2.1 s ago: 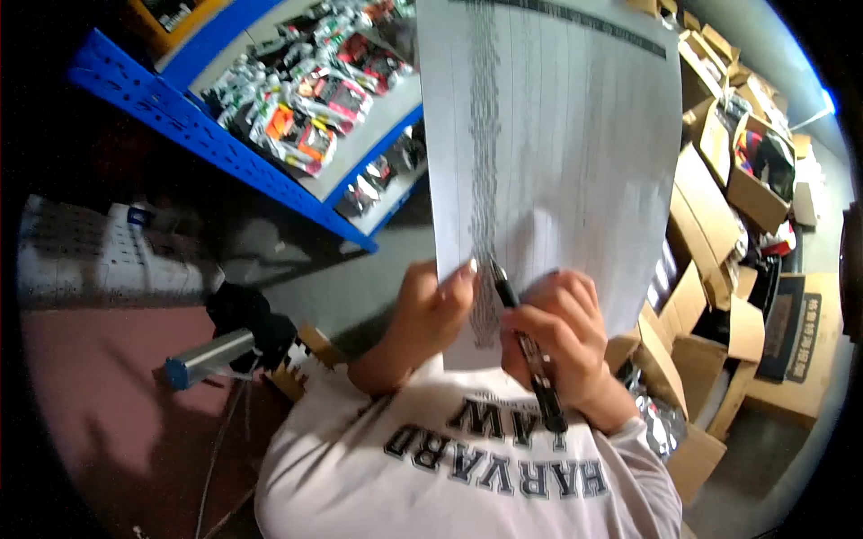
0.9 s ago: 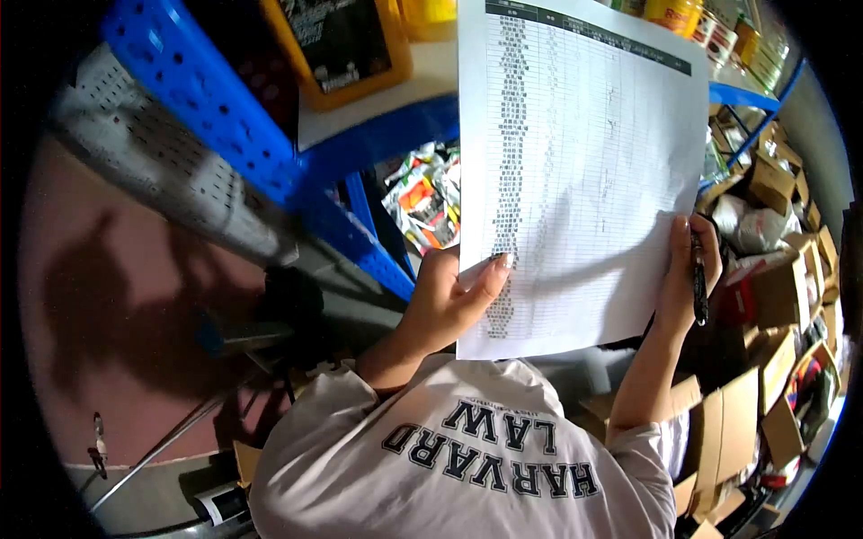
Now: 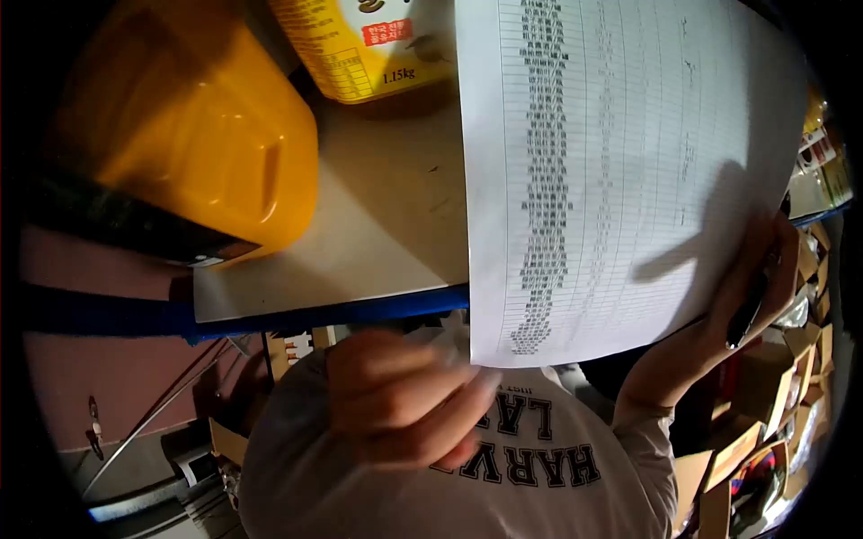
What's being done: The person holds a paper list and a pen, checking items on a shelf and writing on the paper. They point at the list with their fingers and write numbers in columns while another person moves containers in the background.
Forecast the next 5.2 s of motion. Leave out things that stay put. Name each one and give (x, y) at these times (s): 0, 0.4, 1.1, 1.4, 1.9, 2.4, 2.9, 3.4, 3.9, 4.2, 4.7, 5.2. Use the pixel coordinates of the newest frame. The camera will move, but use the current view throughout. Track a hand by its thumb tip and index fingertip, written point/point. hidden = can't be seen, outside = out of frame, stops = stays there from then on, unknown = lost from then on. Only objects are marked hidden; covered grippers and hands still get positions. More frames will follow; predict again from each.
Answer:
white printed inventory sheet: (634, 155) (618, 154) (605, 142) (573, 121) (590, 117) (604, 93) (615, 123) (611, 123) (607, 118) (611, 126) (618, 115) (613, 125)
black and clear pen: (752, 299) (755, 281) (710, 172) (648, 103) (700, 109) (727, 91) (737, 114) (742, 118) (755, 140) stops
left hand: (460, 437)/(472, 386) (539, 380)/(526, 306) (574, 382)/(549, 293) (566, 370)/(548, 289) (593, 347)/(569, 260) (603, 344)/(572, 246) (626, 337)/(592, 260) (618, 330)/(586, 267) (618, 324)/(582, 265) (632, 320)/(588, 253) (644, 286)/(569, 262) (645, 294)/(570, 262)
right hand: (770, 223)/(767, 216) (769, 192)/(767, 175) (625, 122)/(632, 162) (467, 157)/(588, 173) (599, 121)/(661, 152) (631, 111)/(693, 150) (664, 127)/(702, 148) (659, 127)/(706, 154) (686, 135)/(725, 167) (685, 131)/(726, 162) (691, 131)/(719, 151) (690, 147)/(695, 148)

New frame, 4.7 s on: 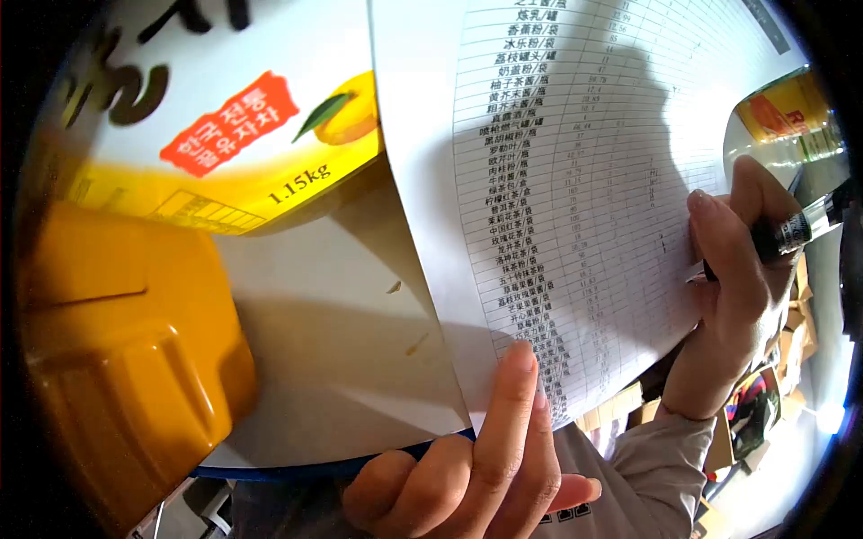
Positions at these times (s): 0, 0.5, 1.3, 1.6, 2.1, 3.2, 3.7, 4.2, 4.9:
white printed inventory sheet: (593, 182) (583, 188) (574, 182) (568, 183) (557, 178) (572, 175) (578, 171) (589, 184) (571, 179)
black and clear pen: (793, 232) (785, 231) (793, 239) (791, 241) (786, 250) (791, 237) (747, 313) (625, 433) (591, 443)
left hand: (589, 472)/(512, 421) (592, 468)/(515, 410) (670, 458)/(603, 374) (698, 434)/(636, 368) (691, 417)/(642, 360) (642, 432)/(623, 366) (531, 430)/(528, 394) (551, 407)/(568, 378) (535, 425)/(522, 407)
right hand: (700, 201)/(731, 228) (692, 217)/(699, 218) (709, 189)/(740, 244) (707, 206)/(741, 250) (700, 216)/(739, 261) (716, 216)/(739, 254) (742, 309)/(755, 309) (608, 398)/(640, 430) (569, 414)/(605, 443)

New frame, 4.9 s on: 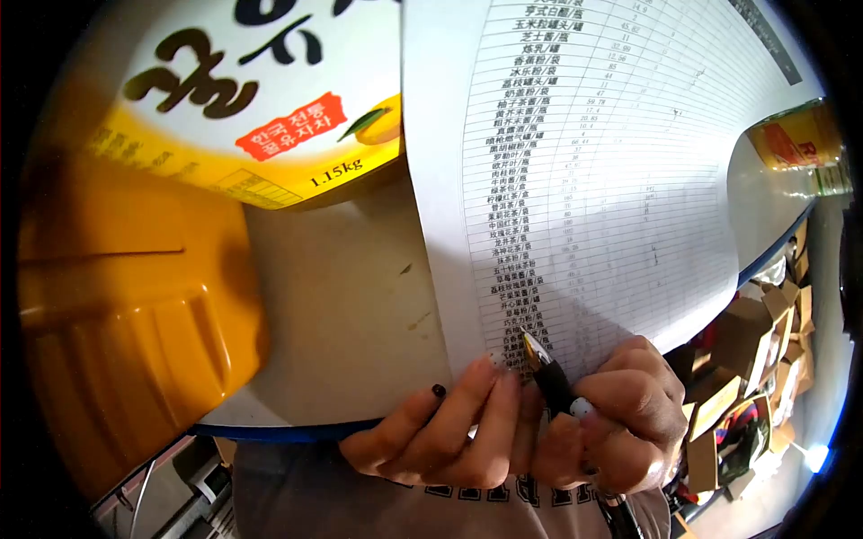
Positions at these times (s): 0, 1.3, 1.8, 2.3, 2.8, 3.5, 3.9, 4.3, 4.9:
white printed inventory sheet: (587, 182) (591, 173) (595, 174) (596, 189) (593, 189) (605, 174) (580, 187) (596, 173) (587, 168)
black and clear pen: (583, 434) (576, 436) (618, 427) (687, 389) (602, 439) (735, 350) (774, 243) (790, 227) (795, 225)
left hand: (531, 412)/(520, 392) (540, 426)/(522, 403) (529, 429)/(511, 406) (526, 417)/(526, 400) (542, 420)/(520, 402) (540, 407)/(537, 393) (540, 379)/(542, 376) (552, 386)/(531, 380) (544, 392)/(544, 384)
right hand: (564, 404)/(595, 435) (544, 411)/(580, 432) (607, 389)/(632, 420) (677, 352)/(697, 378) (585, 413)/(615, 435) (773, 373)/(743, 302) (714, 194)/(719, 239) (703, 184)/(745, 241) (719, 197)/(750, 242)

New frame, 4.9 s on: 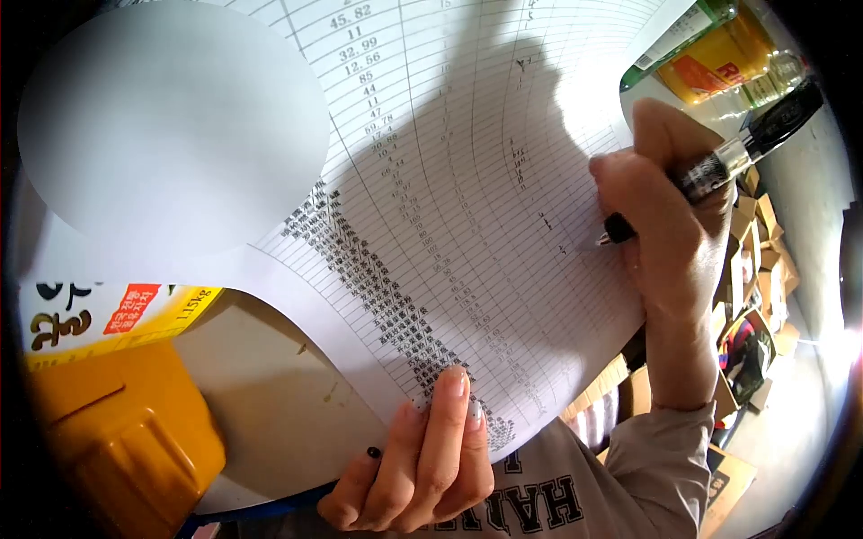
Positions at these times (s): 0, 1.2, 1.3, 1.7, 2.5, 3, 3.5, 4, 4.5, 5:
white printed inventory sheet: (438, 195) (433, 201) (434, 197) (435, 203) (436, 198) (441, 201) (440, 200) (442, 206) (430, 201) (432, 219)
black and clear pen: (712, 168) (531, 447) (530, 445) (525, 439) (563, 420) (581, 403) (613, 370) (563, 417) (649, 298) (675, 163)
left hand: (469, 417)/(463, 412) (482, 442)/(452, 423) (484, 443)/(452, 423) (474, 445)/(454, 424) (473, 451)/(452, 420) (467, 430)/(452, 417) (461, 417)/(454, 410) (471, 430)/(448, 415) (462, 425)/(449, 411) (466, 426)/(466, 415)
right hand: (604, 170)/(658, 205) (498, 415)/(535, 435) (494, 414)/(531, 435) (491, 411)/(521, 434) (540, 380)/(563, 401) (569, 354)/(586, 377) (589, 332)/(614, 341) (538, 381)/(570, 403) (656, 264)/(604, 236) (589, 115)/(607, 177)

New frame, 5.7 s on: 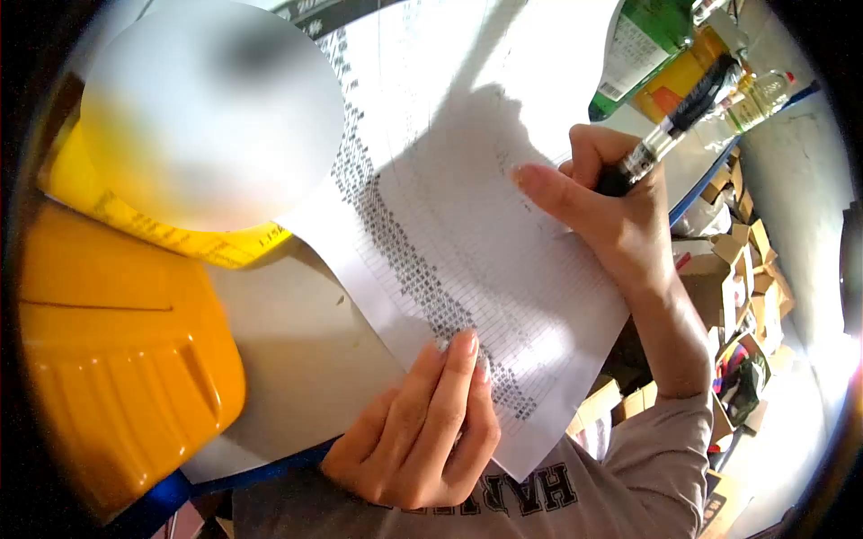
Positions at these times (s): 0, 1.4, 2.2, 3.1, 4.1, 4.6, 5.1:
white printed inventory sheet: (465, 202) (434, 192) (439, 201) (438, 216) (430, 217) (444, 218) (442, 214)
black and clear pen: (651, 148) (651, 141) (637, 155) (637, 145) (633, 166) (640, 169) (639, 164)
left hand: (464, 385)/(455, 382) (462, 407)/(467, 390) (458, 394)/(458, 382) (446, 392)/(443, 383) (433, 401)/(422, 395) (450, 395)/(437, 393) (446, 395)/(435, 389)
right hand: (525, 186)/(599, 204) (563, 153)/(591, 179) (536, 176)/(590, 200) (560, 148)/(586, 178) (583, 146)/(571, 154) (595, 169)/(585, 170) (587, 135)/(588, 171)

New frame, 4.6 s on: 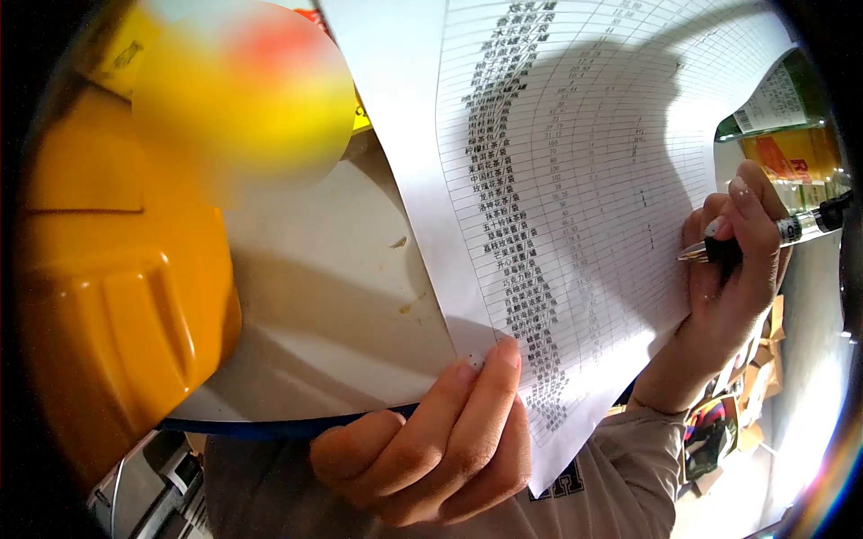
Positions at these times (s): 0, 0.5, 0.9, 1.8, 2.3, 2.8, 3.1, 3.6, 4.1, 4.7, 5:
white printed inventory sheet: (573, 189) (578, 184) (580, 173) (586, 168) (583, 177) (574, 158) (575, 152) (584, 138) (593, 145) (577, 149) (592, 140)
black and clear pen: (774, 233) (778, 229) (777, 232) (781, 224) (786, 242) (784, 221) (786, 220) (798, 214) (781, 190) (774, 217) (787, 239)
left hand: (512, 406)/(495, 398) (508, 405)/(493, 393) (508, 397)/(494, 386) (525, 377)/(508, 367) (514, 402)/(495, 392) (513, 382)/(495, 376) (510, 384)/(496, 377) (522, 373)/(496, 372) (537, 372)/(520, 360) (529, 394)/(525, 373) (516, 393)/(497, 383)
right hand: (737, 208)/(721, 202) (747, 173)/(726, 205) (744, 180)/(726, 222) (738, 170)/(726, 217) (740, 188)/(724, 227) (745, 163)/(730, 208) (747, 157)/(730, 210) (767, 145)/(740, 169) (727, 134)/(721, 190) (707, 162)/(729, 227) (740, 156)/(747, 228)

